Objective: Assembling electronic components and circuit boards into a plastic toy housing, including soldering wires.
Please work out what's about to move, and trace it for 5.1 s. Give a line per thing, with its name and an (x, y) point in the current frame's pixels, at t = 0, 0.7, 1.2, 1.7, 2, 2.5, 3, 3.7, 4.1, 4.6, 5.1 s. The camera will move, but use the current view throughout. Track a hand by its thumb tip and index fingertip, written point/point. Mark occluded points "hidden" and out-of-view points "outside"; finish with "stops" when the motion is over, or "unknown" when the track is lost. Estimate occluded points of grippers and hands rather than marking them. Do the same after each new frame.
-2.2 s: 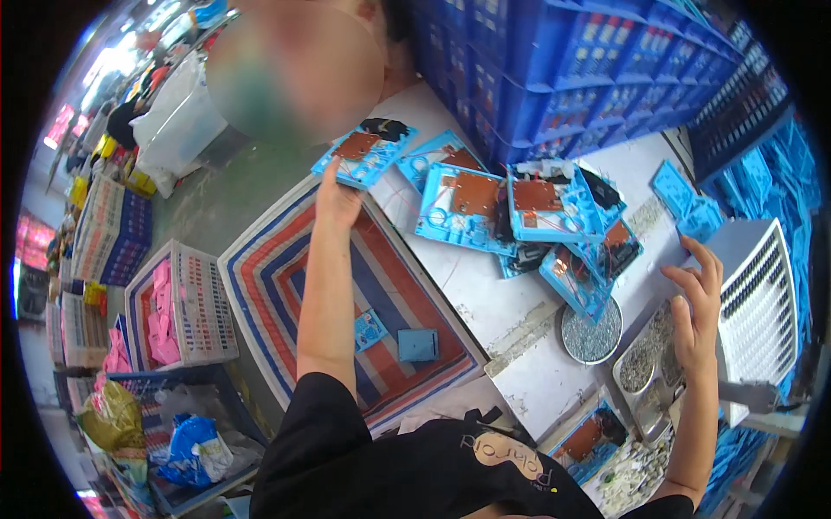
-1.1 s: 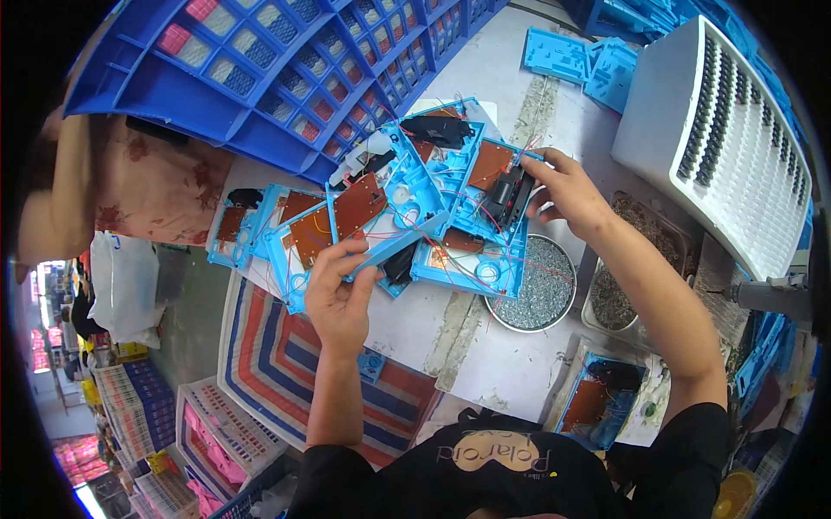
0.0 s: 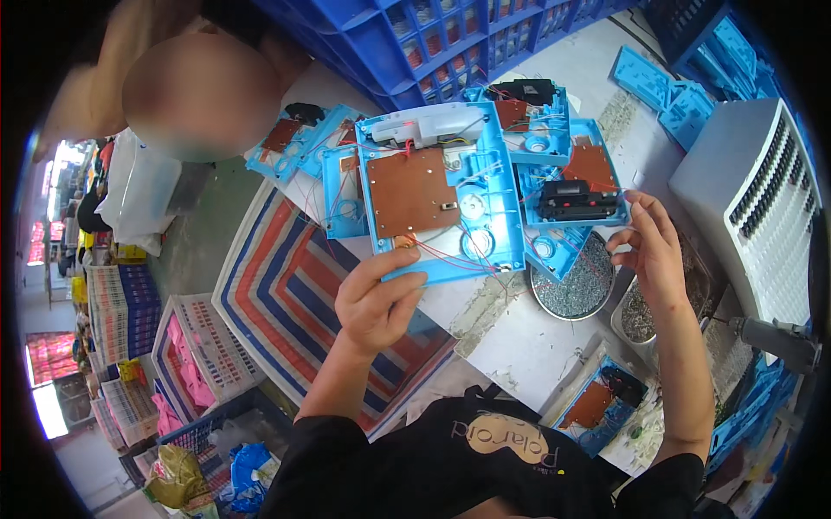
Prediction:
blue toy housing with circuit board and white module: (439, 195) (451, 229) (472, 277) (502, 229) (503, 227) (499, 212) (501, 195) (478, 142) (436, 133) (415, 117) (427, 89)
blue toy housing with circuit board and black module: (576, 179) (562, 200) stops
left hand: (419, 283)/(418, 277) (428, 330)/(422, 324) (442, 370)/(439, 368) (506, 300)/(473, 236) (499, 270)/(478, 223) (504, 260)/(477, 215) (505, 243)/(475, 196) (489, 193)/(432, 132) (439, 171)/(391, 123) (402, 159)/(357, 115) (412, 142)/(345, 75)
right hand: (634, 203)/(621, 199) (636, 243)/(644, 215) (539, 300)/(532, 242) (536, 272)/(530, 216) (525, 274)/(523, 226) (521, 263)/(524, 219) (525, 239)/(523, 203) (517, 189)/(512, 144) (465, 170)/(466, 133) (435, 156)/(435, 118) (458, 135)/(448, 82)

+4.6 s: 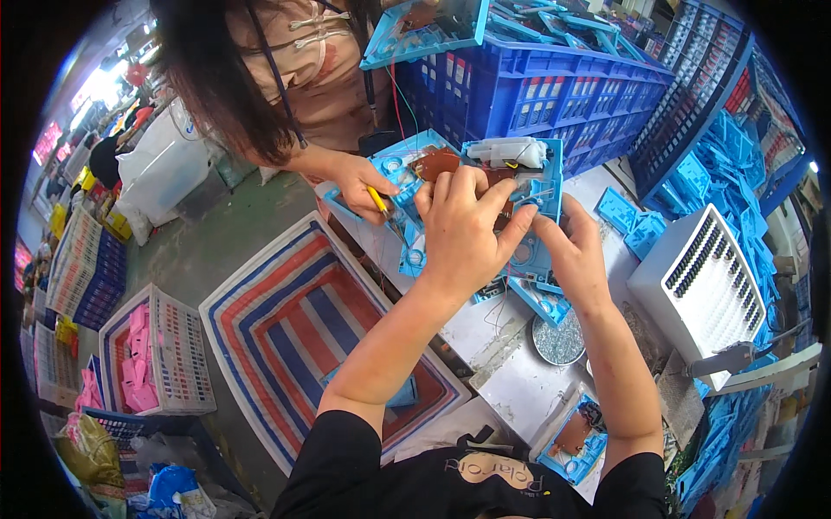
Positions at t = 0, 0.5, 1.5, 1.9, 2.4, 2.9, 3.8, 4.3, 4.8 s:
blue toy housing with circuit board and white module: (514, 201) (533, 189) (526, 184) (503, 189) (551, 123) hidden hidden hidden hidden
left hand: (529, 211)/(508, 187) (552, 201)/(530, 170) (534, 302)/(528, 265) (563, 446)/(578, 419) (559, 448)/(583, 427) (547, 429)/(558, 423) (539, 458)/(554, 451) (546, 463)/(561, 454) (543, 480)/(559, 477)
right hand: (536, 216)/(532, 203) (557, 206)/(551, 188) (559, 199)/(550, 182) (539, 182)/(534, 169) (576, 123)/(584, 90) (685, 416)/(691, 395) (594, 464)/(595, 466) (584, 481)/(589, 480) (544, 503)/(553, 495)

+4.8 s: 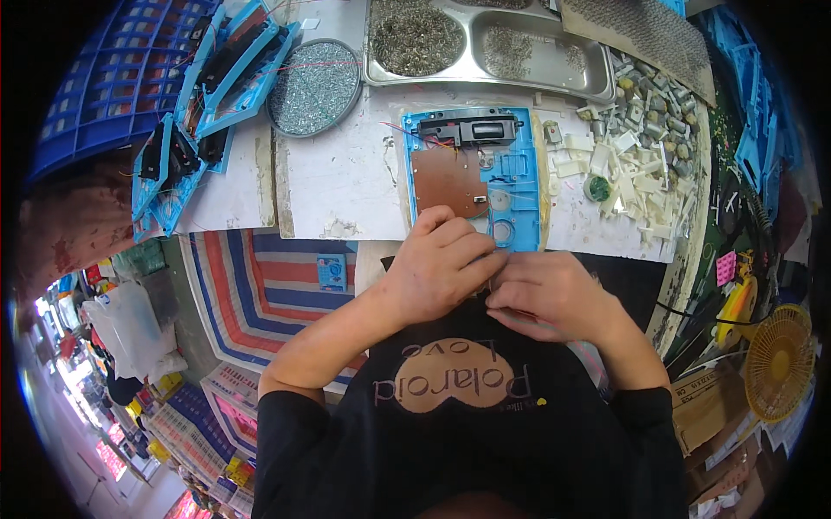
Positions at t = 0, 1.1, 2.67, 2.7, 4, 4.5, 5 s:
left hand: (481, 276)/(501, 257) (477, 239)/(476, 220) (475, 245)/(476, 224) (478, 246)/(478, 225) (479, 253)/(479, 235) (475, 252)/(476, 227) (473, 293)/(491, 281)
right hand: (501, 314)/(497, 303) (502, 229)/(494, 208) (500, 206)/(516, 210) (502, 207)/(516, 209) (506, 211)/(508, 226) (501, 210)/(509, 223) (513, 255)/(491, 234)

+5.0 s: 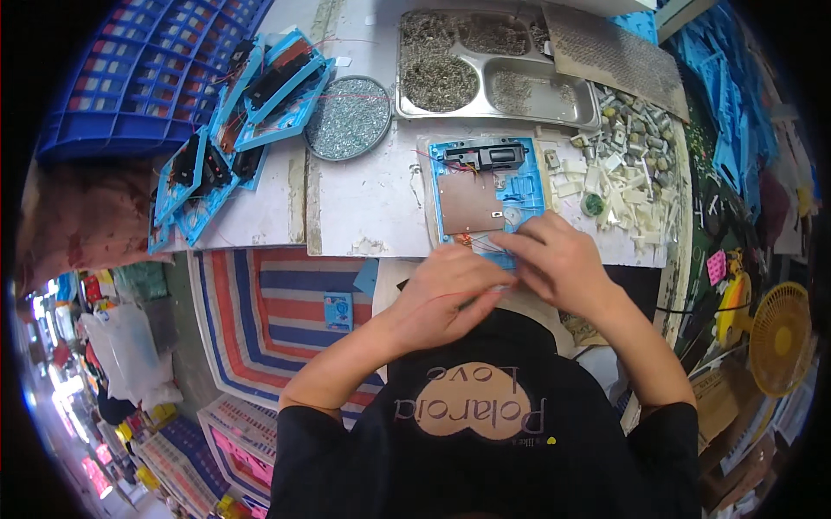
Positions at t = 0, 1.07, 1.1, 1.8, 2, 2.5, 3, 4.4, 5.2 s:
blue toy housing with circuit board and long red and green wires: (488, 200) (488, 203) (489, 203) (487, 205) (489, 203) (488, 204) (486, 207) (321, 208) (353, 170)
left hand: (493, 297)/(509, 284) (461, 247)/(452, 231) (466, 248)/(457, 232) (491, 295)/(510, 277) (487, 295)/(509, 279) (459, 261)/(442, 252) (437, 253)/(426, 256) (343, 274)/(336, 229) (408, 238)/(376, 203)
right hand: (524, 265)/(506, 245) (554, 242)/(555, 231) (554, 251)/(555, 239) (550, 258)/(544, 229) (544, 232)/(542, 213) (538, 231)/(549, 209) (540, 240)/(544, 221) (402, 254)/(387, 245) (415, 192)/(417, 174)

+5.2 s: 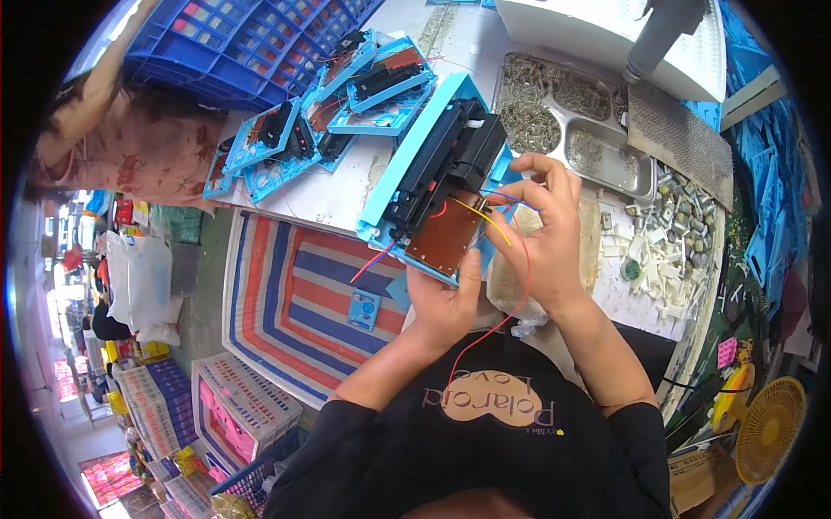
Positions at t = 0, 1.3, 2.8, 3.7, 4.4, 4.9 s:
blue toy housing with circuit board and long red and green wires: (444, 184) (435, 193) (451, 200) (450, 199) stops
left hand: (474, 256)/(455, 219) (449, 253)/(444, 215) (469, 258)/(458, 227) (476, 244)/(460, 217) (477, 251)/(458, 216) (478, 265)/(455, 220)
right hand: (492, 218)/(498, 204) (509, 226)/(516, 194) (509, 235)/(534, 166) (500, 236)/(530, 175) stops

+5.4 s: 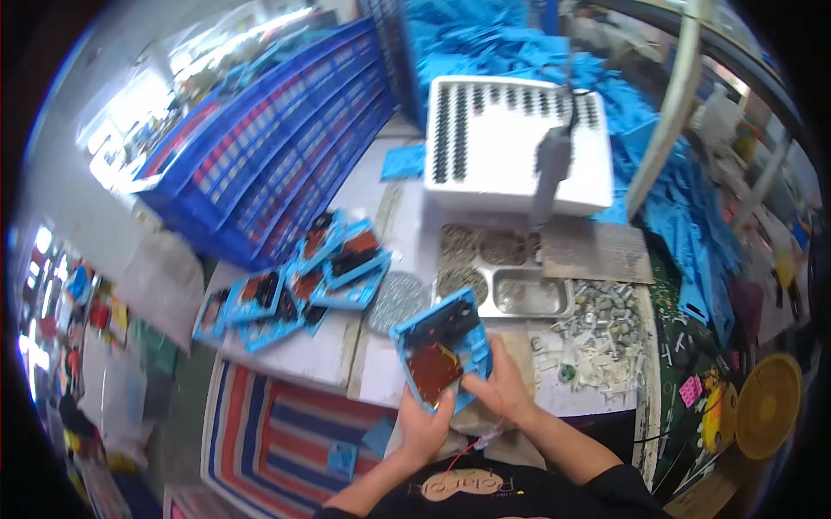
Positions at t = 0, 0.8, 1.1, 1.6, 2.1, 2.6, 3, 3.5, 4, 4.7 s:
blue toy housing with circuit board and long red and green wires: (441, 350) (465, 350) (473, 355) (490, 359) (490, 368) stops
left hand: (450, 392)/(435, 366) (452, 381)/(417, 342) (458, 383)/(447, 340) (479, 385)/(471, 347) (478, 391)/(474, 373) (478, 390)/(482, 371) (479, 392)/(481, 371) (487, 399)/(486, 386) (489, 395)/(494, 386) (483, 401)/(482, 391)
right hand: (462, 376)/(475, 340) (487, 385)/(501, 353) (495, 382)/(509, 351) (508, 385)/(523, 357) (511, 393)/(524, 376) (504, 397)/(498, 384) (512, 393)/(509, 387) (515, 393)/(513, 384) (516, 386)/(514, 378) (504, 389)/(504, 379)

